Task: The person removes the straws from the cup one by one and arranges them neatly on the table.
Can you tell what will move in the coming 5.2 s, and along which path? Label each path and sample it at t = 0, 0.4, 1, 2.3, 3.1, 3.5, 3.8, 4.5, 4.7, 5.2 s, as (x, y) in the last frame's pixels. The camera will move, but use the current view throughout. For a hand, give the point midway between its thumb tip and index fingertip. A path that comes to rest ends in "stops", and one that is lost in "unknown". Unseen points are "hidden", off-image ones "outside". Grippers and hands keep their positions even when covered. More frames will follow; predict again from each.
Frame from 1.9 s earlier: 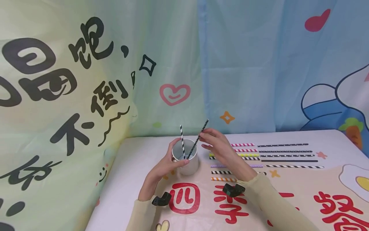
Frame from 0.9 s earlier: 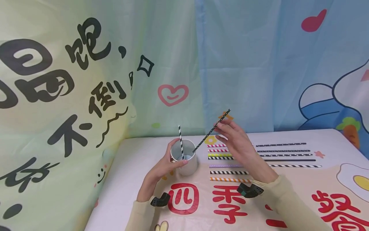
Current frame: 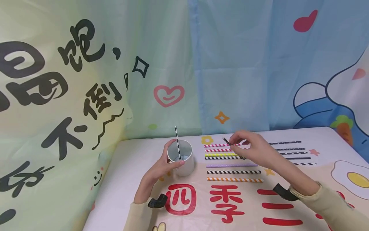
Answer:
black straw with small white pattern: (231, 145) (244, 156) (257, 164) (290, 170) stops
right hand: (233, 146) (237, 157) (249, 165) (278, 171) (278, 172) (278, 172) (277, 171) (274, 168) (270, 168) (259, 165)

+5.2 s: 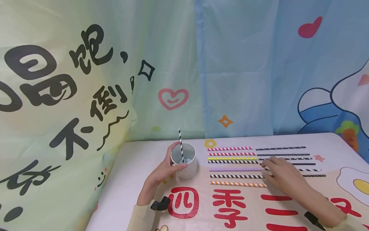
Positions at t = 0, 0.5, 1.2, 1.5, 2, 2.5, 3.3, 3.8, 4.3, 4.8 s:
black and white striped straw: (181, 146) (181, 146) (181, 146) (181, 146) (181, 146) (181, 146) (184, 145) (188, 143) (192, 142) (198, 139)
right hand: (263, 170) (247, 163) (227, 157) (217, 152) (197, 143) (187, 140) (188, 140) (195, 134) (200, 133) (207, 130)

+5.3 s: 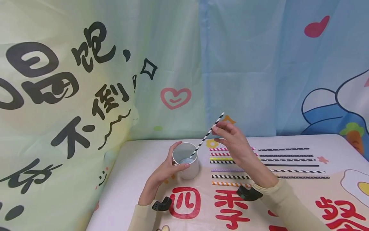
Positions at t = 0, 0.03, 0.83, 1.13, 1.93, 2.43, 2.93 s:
black and white striped straw: (207, 135) (207, 135) (225, 143) (232, 152) (251, 167) (280, 179) (302, 185)
right hand: (217, 127) (217, 127) (231, 138) (233, 148) (248, 168) (270, 179) (287, 186)

